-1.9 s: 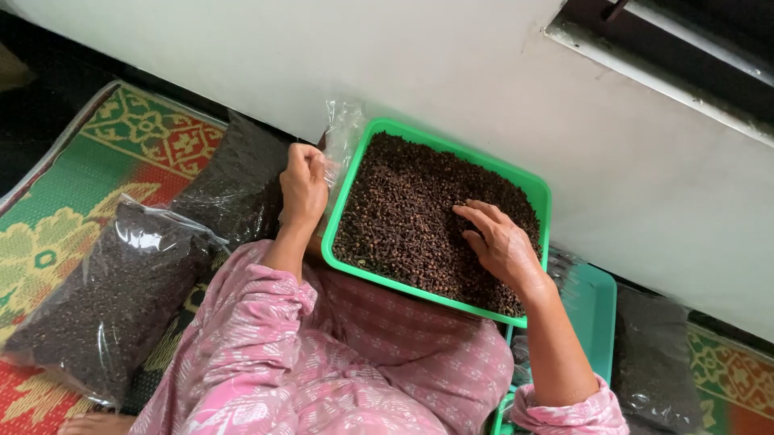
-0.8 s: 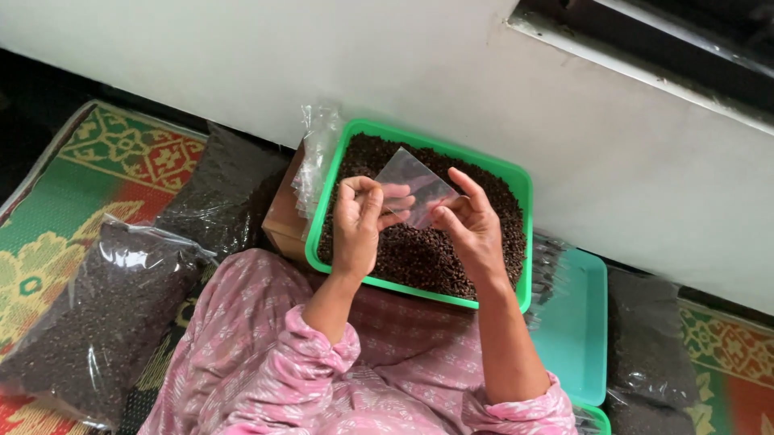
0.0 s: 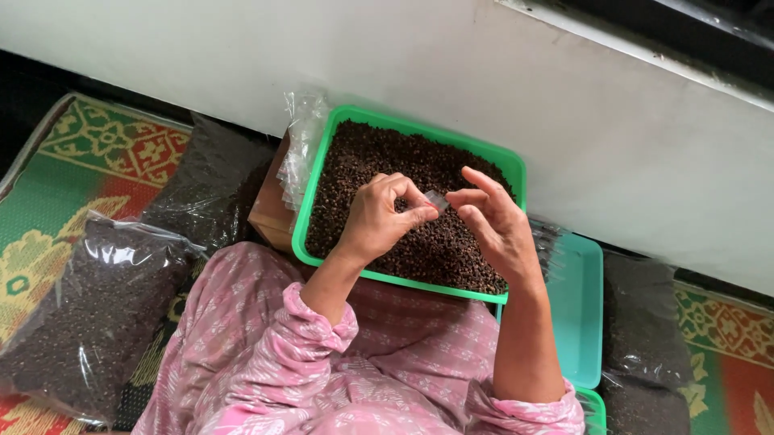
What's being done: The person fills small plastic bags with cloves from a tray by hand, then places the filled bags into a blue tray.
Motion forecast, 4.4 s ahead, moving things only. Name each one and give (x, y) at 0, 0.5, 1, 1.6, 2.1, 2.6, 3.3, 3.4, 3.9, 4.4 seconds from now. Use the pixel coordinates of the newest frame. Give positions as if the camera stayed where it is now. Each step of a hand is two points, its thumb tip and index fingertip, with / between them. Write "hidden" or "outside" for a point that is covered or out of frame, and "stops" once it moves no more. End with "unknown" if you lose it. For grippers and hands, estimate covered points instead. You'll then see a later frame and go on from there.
small clear zip bag: (429, 204) (422, 218) (434, 193) (434, 198) (433, 200) (431, 200) (409, 183) (411, 185) (419, 182) (430, 191)
left hand: (441, 215)/(425, 208) (440, 220)/(423, 212) (415, 198)/(412, 201) (450, 216)/(427, 150) (434, 214)/(436, 165) (441, 206)/(433, 169) (425, 191)/(411, 148) (426, 193)/(413, 148) (427, 193)/(421, 150) (439, 203)/(435, 167)
right hand: (462, 209)/(466, 169) (441, 229)/(438, 214) (455, 206)/(461, 198) (435, 213)/(444, 208) (423, 219)/(430, 212) (431, 220)/(434, 183) (447, 239)/(445, 200) (432, 226)/(434, 192) (436, 229)/(431, 212) (446, 198)/(441, 177)

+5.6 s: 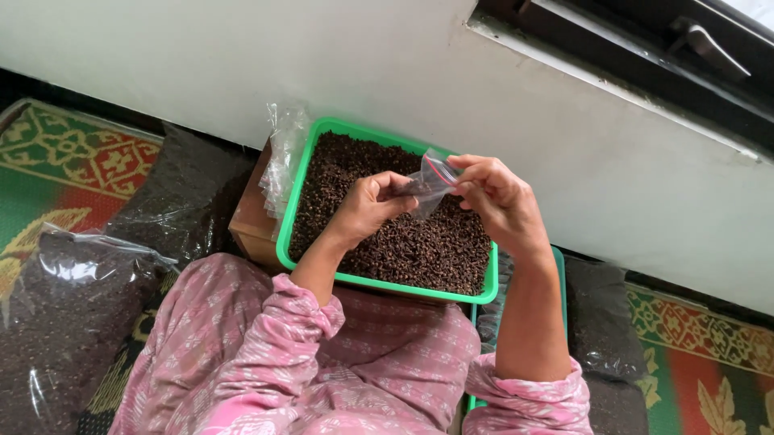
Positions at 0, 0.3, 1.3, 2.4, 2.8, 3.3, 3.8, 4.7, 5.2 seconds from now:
small clear zip bag: (428, 184) (422, 185) (413, 197) (420, 197) (416, 197) (411, 193) stops
left hand: (423, 204)/(420, 188) (417, 199)/(415, 178) (431, 215)/(415, 174) (439, 211)/(421, 174) (425, 213)/(416, 175) (426, 200)/(414, 176) (420, 202)/(410, 172) stops
right hand: (462, 186)/(455, 187) (443, 186)/(442, 183) (443, 228)/(449, 186) (446, 199)/(446, 180) (434, 184)/(423, 168) (439, 280)/(447, 235) (408, 232)/(411, 205) (437, 184)/(427, 162) (407, 247)/(411, 215)

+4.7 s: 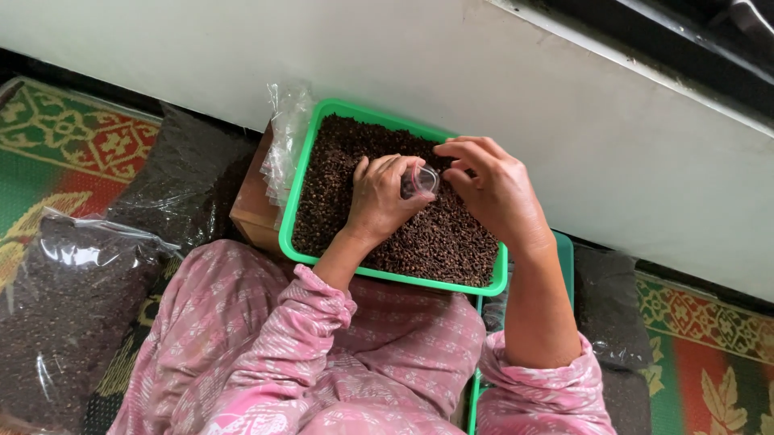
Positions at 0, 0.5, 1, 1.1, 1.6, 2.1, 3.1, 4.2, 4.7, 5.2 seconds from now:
small clear zip bag: (420, 182) (416, 180) (426, 182) (427, 182) (421, 182) (424, 181) (452, 198) (484, 212) (537, 242) (540, 298)
left hand: (431, 193)/(420, 163) (427, 194)/(418, 159) (438, 193)/(426, 164) (435, 196)/(427, 164) (428, 199)/(418, 162) (430, 200)/(422, 162) (455, 227)/(456, 210) (493, 212)/(493, 202) (507, 246)/(512, 217) (469, 249)/(467, 237)
right hand: (450, 174)/(440, 150) (416, 238)/(420, 205) (461, 192)/(458, 173) (452, 181)/(448, 161) (437, 214)/(441, 188) (456, 179)/(453, 174) (464, 217)/(468, 193) (517, 214)/(526, 191) (563, 245)/(566, 242) (552, 304)/(553, 300)

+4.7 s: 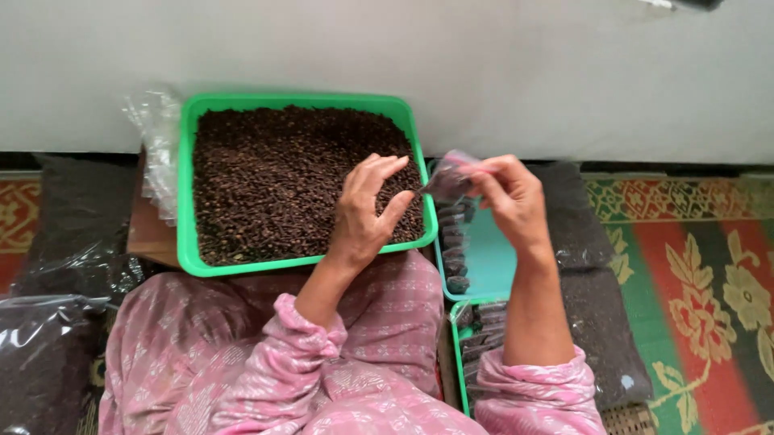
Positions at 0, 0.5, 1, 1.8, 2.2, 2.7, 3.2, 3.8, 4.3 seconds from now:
small clear zip bag: (449, 178) (496, 228) (471, 218) hidden hidden hidden hidden hidden hidden
small clear zip bag: hidden hidden hidden hidden hidden hidden (148, 170) (168, 172) (303, 181)
left hand: (409, 192)/(406, 162) (385, 206)/(380, 195) (380, 207)/(375, 198) (351, 185)/(373, 163) (150, 196)/(159, 184) (178, 172)/(165, 181) (153, 171)/(153, 181) (119, 163)/(89, 155) (290, 192)/(252, 159)
right hand: (473, 172)/(475, 168) (508, 230)/(508, 227) (478, 215)/(481, 210) (393, 200)/(382, 195) (381, 208)/(371, 201) (376, 209)/(364, 203) (372, 209)/(361, 204) (371, 203)/(360, 197) (333, 192)/(338, 153)

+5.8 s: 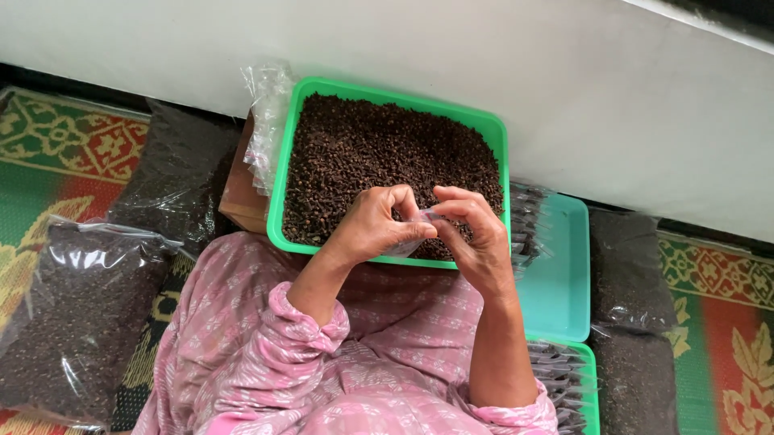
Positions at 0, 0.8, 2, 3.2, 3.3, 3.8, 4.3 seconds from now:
small clear zip bag: (411, 233) (418, 220) (420, 202) (378, 156) (385, 155) (414, 159) (420, 158)
left hand: (437, 233)/(416, 224) (427, 213)/(419, 206) (441, 209)/(427, 169) (401, 169)/(379, 139) (404, 170)/(385, 139) (433, 178)/(414, 140) (435, 176)/(416, 148)
right hand: (433, 221)/(434, 208) (442, 225)/(443, 224) (406, 225)/(411, 208) (368, 220)/(369, 185) (388, 217)/(387, 191) (451, 187)/(444, 168) (422, 169)/(410, 145)

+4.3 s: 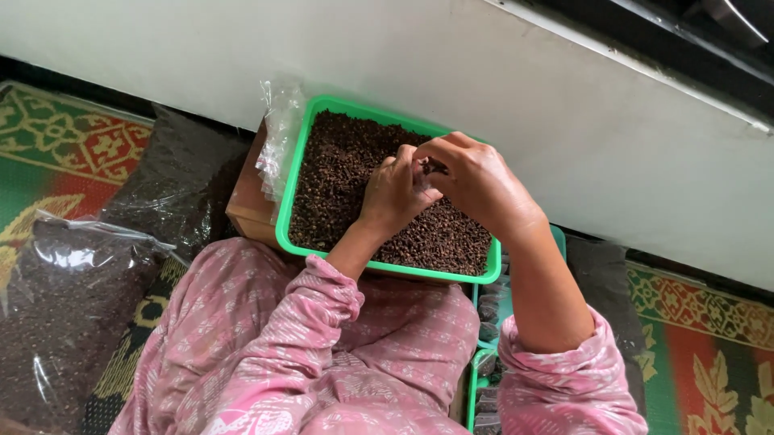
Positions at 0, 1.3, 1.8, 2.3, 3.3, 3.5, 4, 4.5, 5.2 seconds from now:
small clear zip bag: (422, 173) (417, 177) (418, 177) (426, 170) (412, 186) (413, 184) (417, 181) (418, 178) (408, 175)
left hand: (434, 190)/(419, 163) (433, 188)/(410, 183) (426, 195)/(412, 180) (427, 195)/(414, 184) (425, 203)/(415, 167) (426, 204)/(418, 167) (429, 197)/(420, 170) (427, 198)/(418, 173) (423, 184)/(411, 164)
right hand: (427, 180)/(418, 158) (446, 186)/(444, 170) (444, 170)/(431, 163) (442, 174)/(442, 170) (438, 194)/(435, 163) (412, 208)/(413, 187) (437, 223)/(433, 212) (432, 184)/(425, 163) (444, 264)/(454, 216)

